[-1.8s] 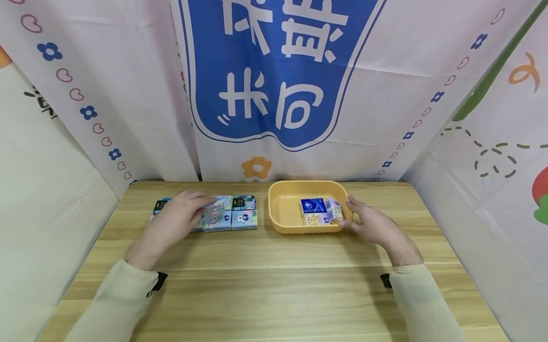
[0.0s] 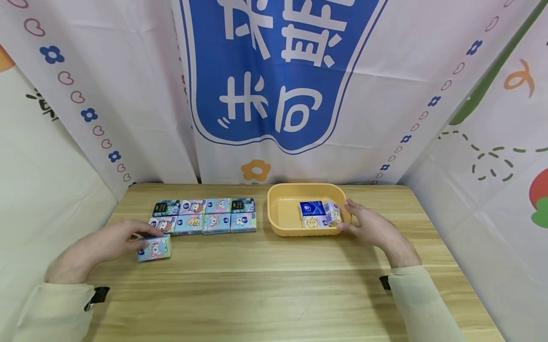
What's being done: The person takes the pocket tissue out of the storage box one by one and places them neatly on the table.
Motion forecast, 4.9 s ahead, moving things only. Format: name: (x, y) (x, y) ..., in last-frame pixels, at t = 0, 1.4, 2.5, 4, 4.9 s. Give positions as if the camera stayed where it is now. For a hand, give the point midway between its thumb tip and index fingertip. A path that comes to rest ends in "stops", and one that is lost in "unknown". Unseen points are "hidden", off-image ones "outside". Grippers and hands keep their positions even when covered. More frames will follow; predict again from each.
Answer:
left hand: (148, 241) (201, 224) (253, 213) (300, 203) (301, 206)

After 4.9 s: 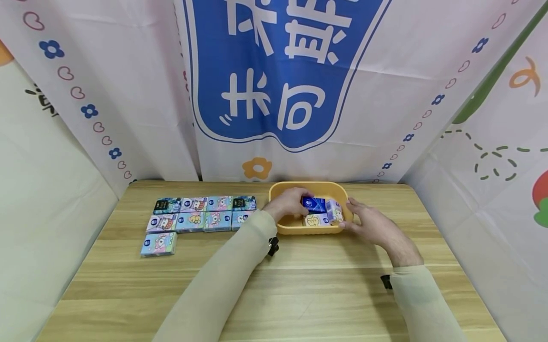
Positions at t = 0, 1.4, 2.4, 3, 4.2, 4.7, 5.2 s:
dark blue tissue pack: (313, 204) (298, 193) (258, 196) (238, 207) (204, 235) (195, 241) (188, 240)
left hand: (303, 204) (286, 192) (247, 196) (227, 207) (193, 236) (183, 242) (176, 242)

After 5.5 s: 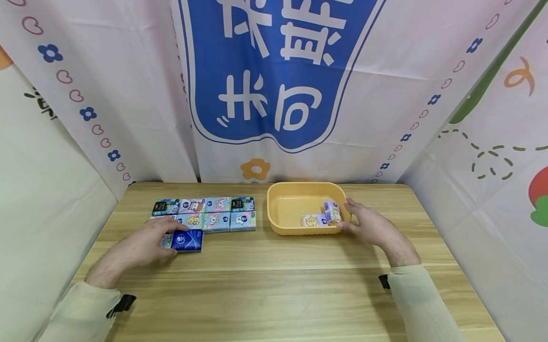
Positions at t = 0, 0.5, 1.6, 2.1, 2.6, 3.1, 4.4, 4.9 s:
left hand: (175, 243) (188, 234) (243, 216) (267, 212) (288, 212) (297, 216) (303, 219) (302, 212)

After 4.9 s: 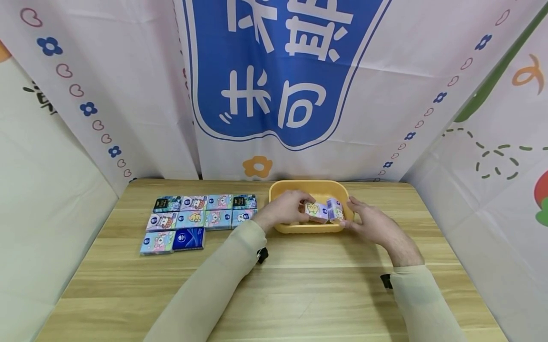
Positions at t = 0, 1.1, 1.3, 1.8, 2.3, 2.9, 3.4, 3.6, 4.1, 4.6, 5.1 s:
purple tissue pack with yellow cartoon: (317, 211) (300, 203) (293, 202) (276, 207) (256, 215) (239, 226) (228, 233) (222, 235) (219, 236) stops
left hand: (305, 210) (290, 203) (283, 203) (264, 207) (243, 214) (227, 227) (217, 234) (212, 235) (209, 236) stops

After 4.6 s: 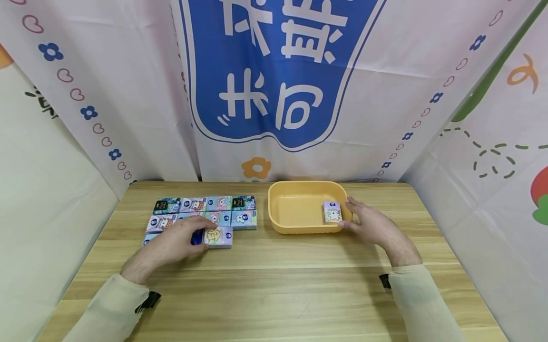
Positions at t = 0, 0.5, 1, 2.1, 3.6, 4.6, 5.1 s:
purple tissue pack with white cartoon: (332, 213) (332, 213) (332, 213) (332, 213) (332, 213) (328, 213) (321, 213)
left hand: (207, 237) (205, 238) (220, 227) (272, 217) (320, 213) (323, 214) (317, 214)

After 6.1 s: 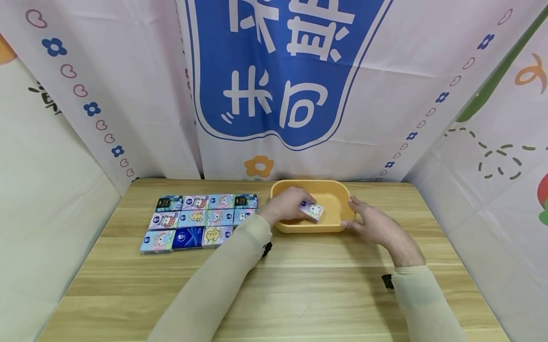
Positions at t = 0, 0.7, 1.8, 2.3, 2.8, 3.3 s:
purple tissue pack with white cartoon: (311, 209) (300, 202) (273, 204) (261, 210) (253, 221) (249, 233)
left hand: (304, 210) (294, 204) (268, 206) (254, 212) (247, 223) (244, 235)

